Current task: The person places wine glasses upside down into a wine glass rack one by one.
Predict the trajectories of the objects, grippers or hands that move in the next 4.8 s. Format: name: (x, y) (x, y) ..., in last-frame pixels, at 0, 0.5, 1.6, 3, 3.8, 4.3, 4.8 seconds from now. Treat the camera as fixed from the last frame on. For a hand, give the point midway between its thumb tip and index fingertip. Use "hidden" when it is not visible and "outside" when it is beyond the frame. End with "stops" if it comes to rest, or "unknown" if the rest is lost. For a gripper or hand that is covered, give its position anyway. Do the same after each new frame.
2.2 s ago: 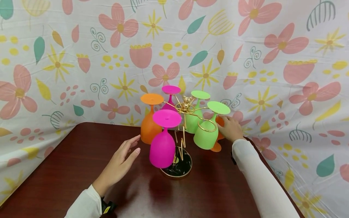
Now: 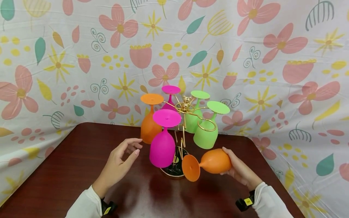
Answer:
orange plastic wine glass: (210, 163) (204, 165) (197, 171) (193, 175) (193, 174) (192, 163) (191, 153)
left hand: (146, 147) (154, 154) (196, 169) (199, 163) (198, 161) (191, 163) (183, 162)
right hand: (226, 151) (215, 156) (204, 164) (203, 162) (199, 163) (200, 149) (198, 136)

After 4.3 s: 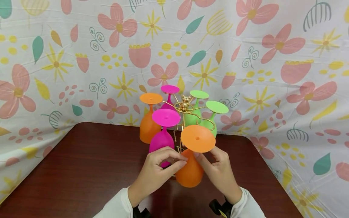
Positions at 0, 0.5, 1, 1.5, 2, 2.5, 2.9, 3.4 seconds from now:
orange plastic wine glass: (191, 163) (190, 152) (190, 148) (194, 147) (198, 146) stops
left hand: (190, 162) (183, 161) stops
right hand: (199, 148) (197, 135) (198, 128) (203, 129) (207, 132) (206, 135) (207, 138) unknown

